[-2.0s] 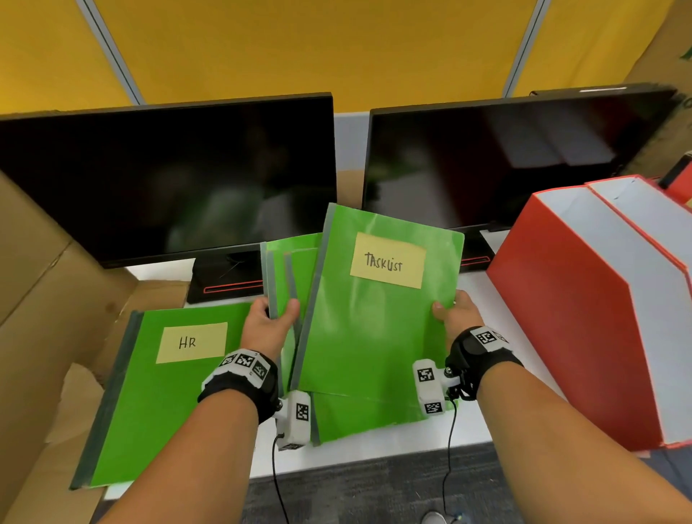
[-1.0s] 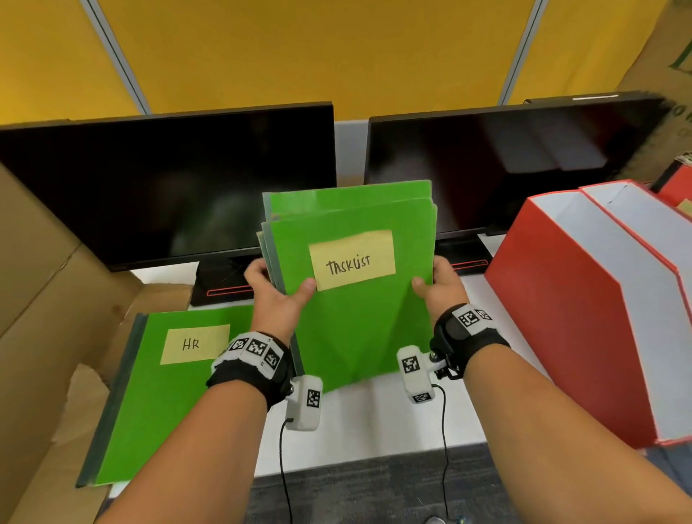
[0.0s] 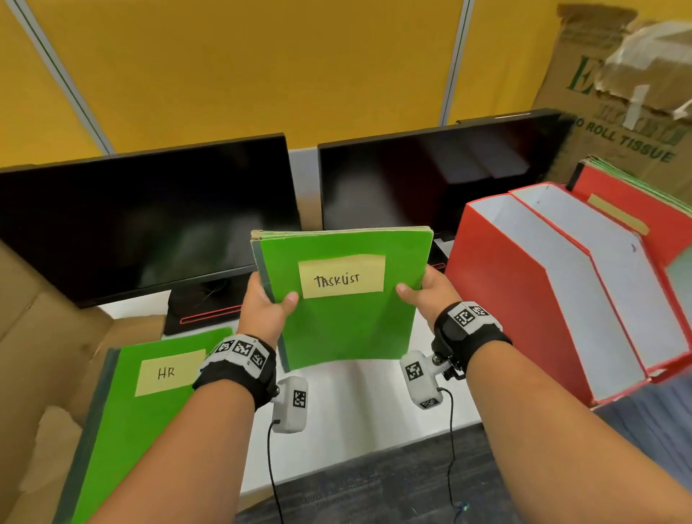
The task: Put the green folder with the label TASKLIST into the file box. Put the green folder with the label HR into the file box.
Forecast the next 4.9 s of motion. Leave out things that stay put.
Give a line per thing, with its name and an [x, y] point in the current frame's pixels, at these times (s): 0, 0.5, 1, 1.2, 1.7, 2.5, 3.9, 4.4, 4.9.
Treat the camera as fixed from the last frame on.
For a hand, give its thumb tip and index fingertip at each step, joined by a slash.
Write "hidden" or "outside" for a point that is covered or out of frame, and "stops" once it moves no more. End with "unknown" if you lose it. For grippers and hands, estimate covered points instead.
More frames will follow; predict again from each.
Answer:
stack of green folders labelled TASKLIST: [344, 297] [405, 222] [491, 183] [526, 170] [601, 140] [540, 239] [534, 214] [548, 210] [548, 210]
left hand: [294, 297]/[281, 271] [380, 207]/[356, 187] [486, 173]/[458, 153] [517, 169]/[495, 151] [541, 219]/[513, 191] [529, 258]/[535, 241] [538, 248]/[508, 224] [493, 236]/[466, 220] [365, 274]/[343, 259]
right hand: [395, 288]/[390, 267] [500, 203]/[498, 178] [628, 161]/[640, 129] [681, 148]/outside outside [600, 263]/[607, 244] [613, 218]/[626, 190] [563, 215]/[557, 191] [432, 254]/[420, 233]

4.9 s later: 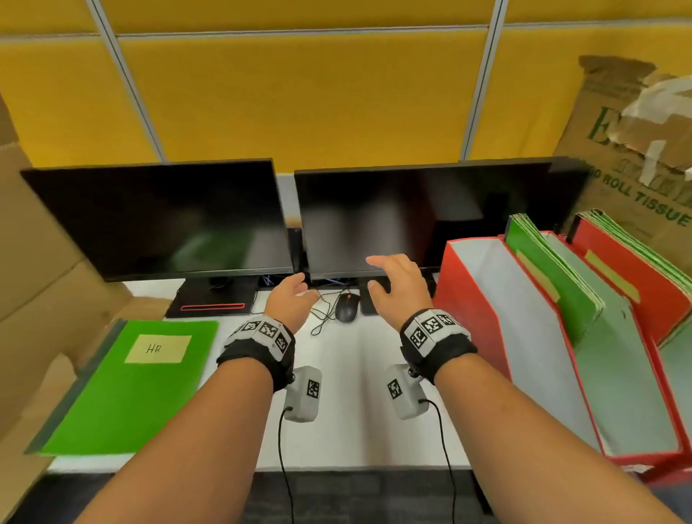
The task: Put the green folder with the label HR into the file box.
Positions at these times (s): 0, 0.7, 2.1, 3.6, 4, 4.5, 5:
stack of green folders labelled HR: [132, 385] [132, 385] [182, 382] [243, 323] [255, 325] [268, 319] [274, 316]
left hand: [316, 291]/[304, 274] [158, 351]/[152, 340] [140, 372]/[138, 382] [194, 339]/[200, 326] [200, 321]/[208, 313] [187, 322]/[188, 292] [217, 316]/[212, 315]
right hand: [374, 282]/[368, 260] [231, 343]/[226, 328] [243, 366]/[251, 360] [301, 334]/[312, 322] [327, 331]/[331, 328] [352, 333]/[354, 323] [346, 331]/[344, 320]

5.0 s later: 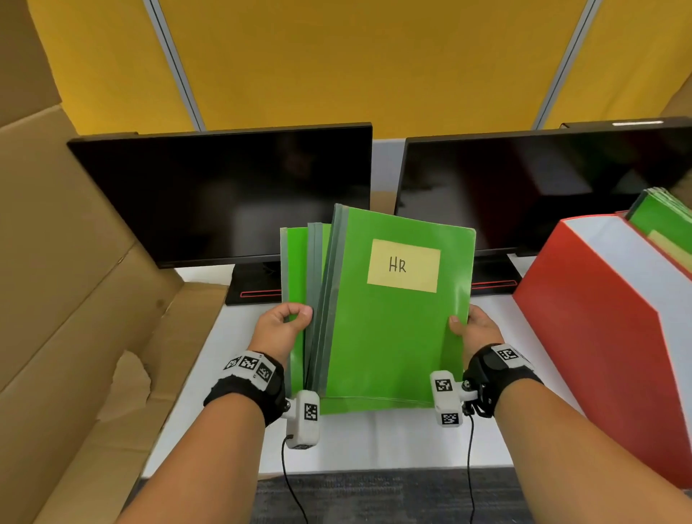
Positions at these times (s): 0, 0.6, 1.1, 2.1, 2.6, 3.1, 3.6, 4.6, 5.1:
stack of green folders labelled HR: [387, 312] [387, 308] [374, 322] [389, 310] [383, 316] [376, 284] [379, 311] [595, 182] outside
left hand: [312, 311]/[310, 311] [285, 304]/[288, 313] [298, 302]/[297, 315] [295, 301]/[296, 300] [303, 300]/[306, 295] [321, 299]/[291, 261] [323, 315]/[316, 284] [471, 234]/[459, 214] [582, 243]/[556, 206]
right hand: [449, 322]/[447, 311] [481, 319]/[486, 311] [445, 323]/[447, 315] [476, 314]/[479, 309] [453, 319]/[454, 311] [441, 299]/[440, 275] [434, 315]/[431, 285] outside outside

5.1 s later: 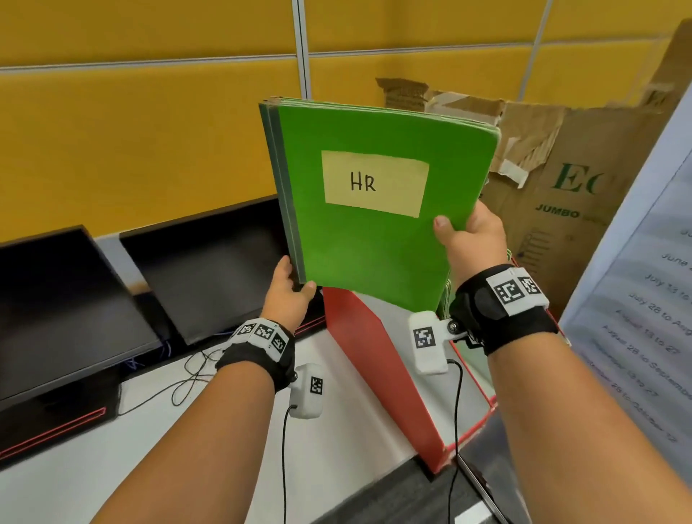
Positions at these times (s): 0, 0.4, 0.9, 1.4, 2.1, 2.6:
stack of green folders labelled HR: [373, 207] [386, 253] [382, 291] [370, 288] [366, 288] [358, 276]
left hand: [313, 283]/[290, 256] [372, 312]/[352, 286] [383, 311]/[352, 282] [380, 314]/[353, 281] [378, 318]/[353, 288] [357, 315]/[342, 285]
right hand: [435, 220]/[435, 190] [430, 271]/[431, 247] [398, 335]/[396, 324] [389, 325]/[387, 315] [383, 329]/[390, 291] [375, 296]/[367, 275]

